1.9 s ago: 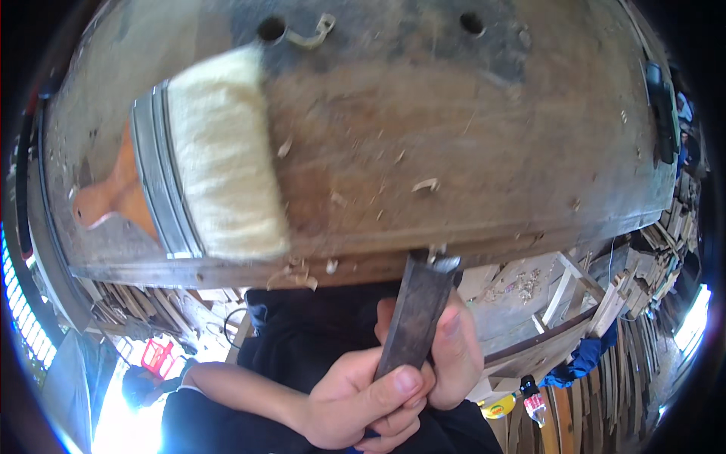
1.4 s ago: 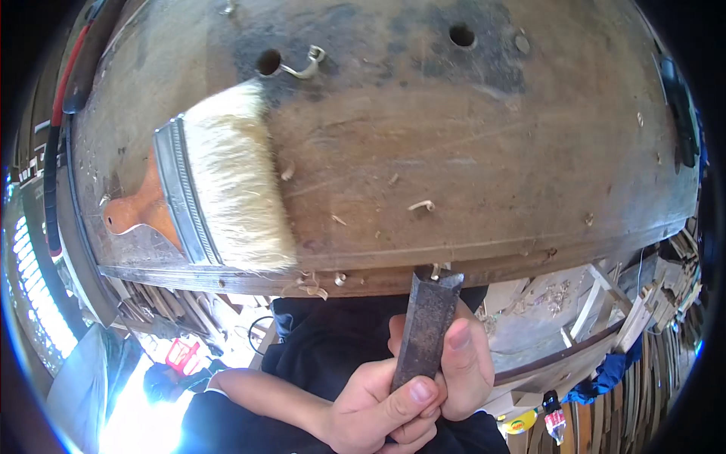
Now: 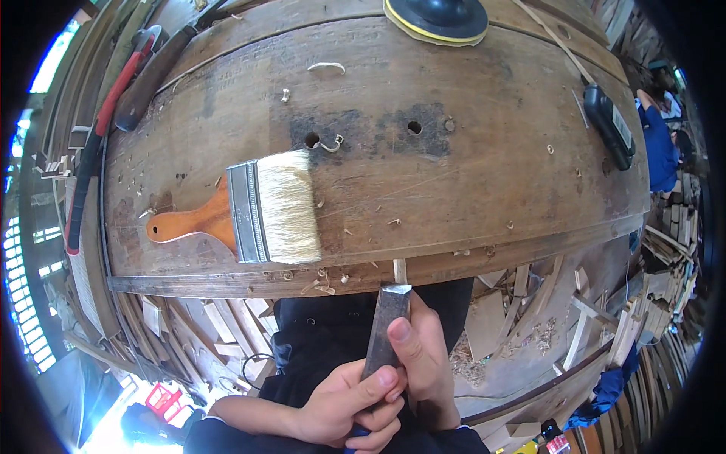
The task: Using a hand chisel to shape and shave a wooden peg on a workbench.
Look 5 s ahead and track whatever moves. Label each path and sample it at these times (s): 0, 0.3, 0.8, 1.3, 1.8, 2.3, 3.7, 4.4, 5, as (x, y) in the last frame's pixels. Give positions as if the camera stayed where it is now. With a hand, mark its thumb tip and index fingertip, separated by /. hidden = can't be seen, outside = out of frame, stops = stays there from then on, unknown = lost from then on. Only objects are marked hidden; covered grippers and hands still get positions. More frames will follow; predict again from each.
wide steel chisel with blue handle: (380, 358) (378, 365) (348, 371) (379, 376) (383, 372) (382, 365) (359, 371) (327, 364) (349, 365)
thin wooden peg: (400, 278) (397, 276) (419, 341) (420, 348) (426, 278) (421, 277) (394, 279) (392, 282) (389, 285)
left hand: (386, 367)/(393, 397) (390, 377)/(403, 400) (345, 398)/(354, 389) (362, 390)/(386, 404) (373, 391)/(386, 407) (374, 386)/(385, 402) (354, 391)/(364, 407) (328, 382)/(335, 397) (347, 379)/(352, 396)
right hand: (402, 316)/(379, 314) (394, 309)/(372, 313) (427, 291)/(402, 315) (427, 295)/(403, 293) (425, 314)/(409, 288) (422, 306)/(402, 308) (398, 306)/(382, 327) (356, 310)/(336, 337) (395, 311)/(367, 295)

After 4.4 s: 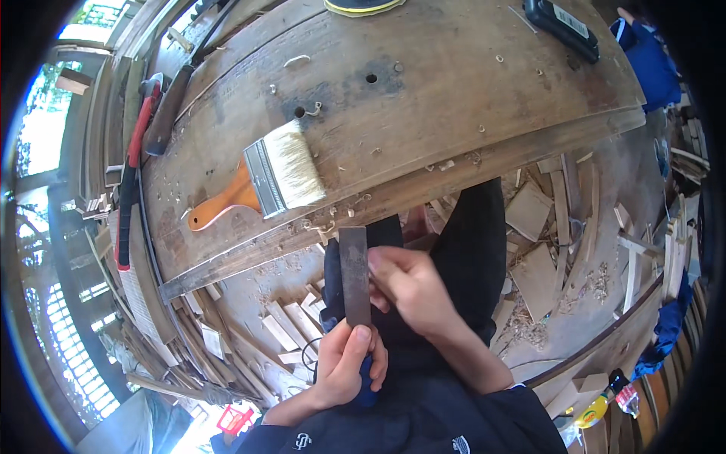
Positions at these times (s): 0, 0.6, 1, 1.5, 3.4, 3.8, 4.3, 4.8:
wide steel chisel with blue handle: (358, 313) (378, 308) (384, 303) (376, 302) (384, 309) (383, 309) (383, 313) (377, 312)
thin wooden peg: (399, 219) (397, 221) (397, 215) (398, 231) (408, 234) (405, 224) (407, 232) (408, 236)
left hand: (360, 329)/(373, 347) (377, 321)/(386, 342) (385, 315)/(395, 339) (374, 313)/(381, 338) (379, 321)/(384, 348) (378, 322)/(383, 350) (379, 325)/(385, 355) (375, 324)/(378, 353)
right hand: (374, 252)/(363, 283) (406, 242)/(382, 236) (402, 235)/(386, 233) (406, 228)/(386, 233) (417, 233)/(391, 226) (416, 232)/(402, 241) (408, 239)/(391, 234) (398, 241)/(389, 238)

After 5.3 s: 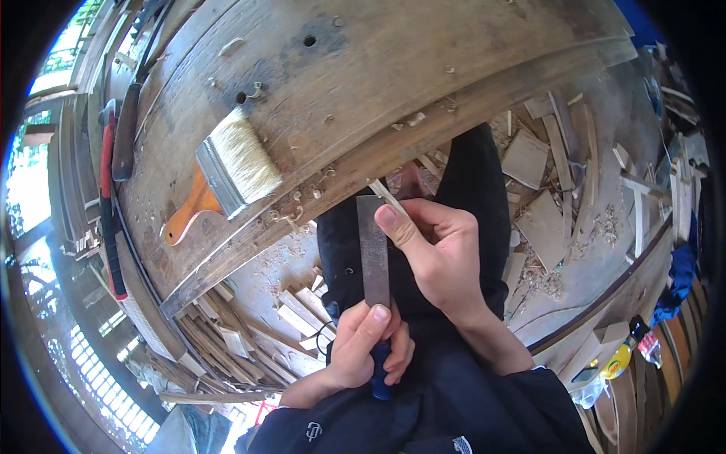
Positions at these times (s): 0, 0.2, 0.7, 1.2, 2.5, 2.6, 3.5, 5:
wide steel chisel with blue handle: (377, 293) (374, 292) (388, 297) (389, 301) (384, 300) (383, 290) (405, 302) (410, 296)
thin wooden peg: (399, 211) (401, 223) (418, 248) (422, 212) (445, 233) (453, 228) (462, 243) (457, 242)
left hand: (376, 304)/(386, 333) (380, 302)/(389, 327) (388, 311)/(396, 333) (384, 313)/(385, 343) (384, 317)/(391, 331) (382, 310)/(388, 327) (395, 317)/(392, 346) (406, 308)/(404, 334)
right hand: (384, 211)/(379, 222) (379, 216)/(386, 238) (429, 203)/(384, 219) (423, 229)/(418, 203) (455, 206)/(424, 229) (459, 201)/(433, 218) (443, 251)/(442, 215) (440, 233)/(434, 215)

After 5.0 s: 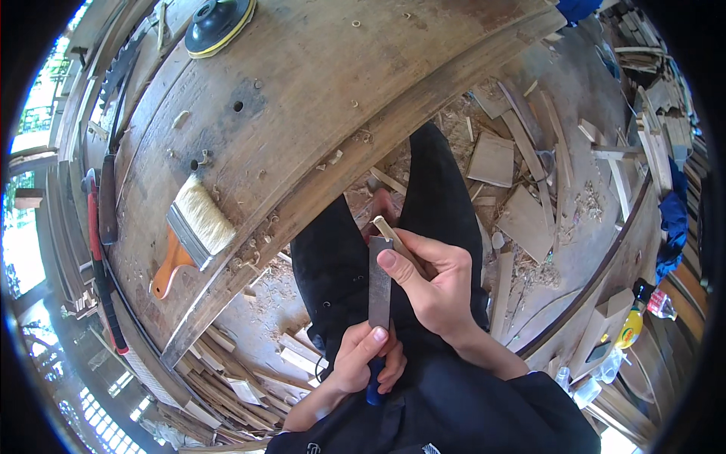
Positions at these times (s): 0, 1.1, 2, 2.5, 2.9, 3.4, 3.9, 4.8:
wide steel chisel with blue handle: (379, 316) (374, 280) (377, 246) (373, 245) (367, 250) (349, 311) (336, 299) (318, 294)
thin wooden peg: (408, 257) (433, 257) (403, 255) (389, 272) (406, 290) (407, 276) (409, 290) (306, 209)
left hand: (376, 327)/(382, 352) (377, 300)/(381, 322) (378, 257)/(383, 266) (375, 257)/(380, 265) (371, 259)/(374, 278) (356, 329)/(394, 325) (346, 302)/(370, 311) (305, 297)/(360, 311)
right hand: (387, 251)/(382, 236) (416, 219)/(414, 257) (392, 222)/(375, 232) (360, 242)/(350, 244) (358, 232)/(355, 243) (350, 219)/(338, 214) (338, 231)/(327, 240) (303, 193)/(313, 224)

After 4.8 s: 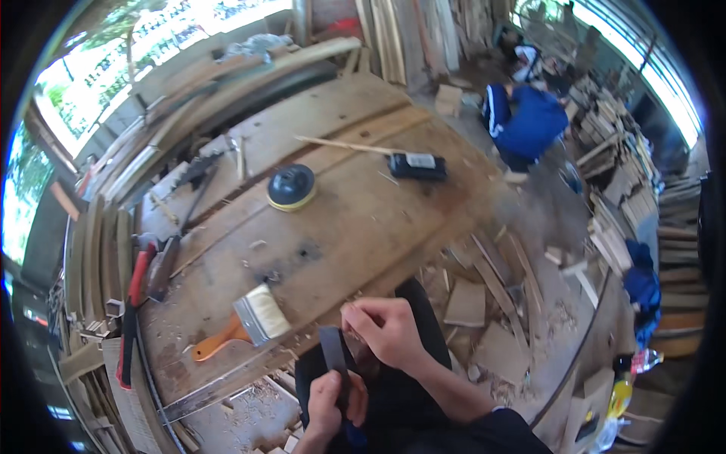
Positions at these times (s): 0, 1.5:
wide steel chisel with blue handle: (339, 375) (361, 389)
thin wooden peg: (349, 318) (382, 362)
left hand: (331, 374)/(365, 389) (351, 391)/(381, 412)
right hand: (351, 309)/(349, 328) (359, 367)/(364, 335)

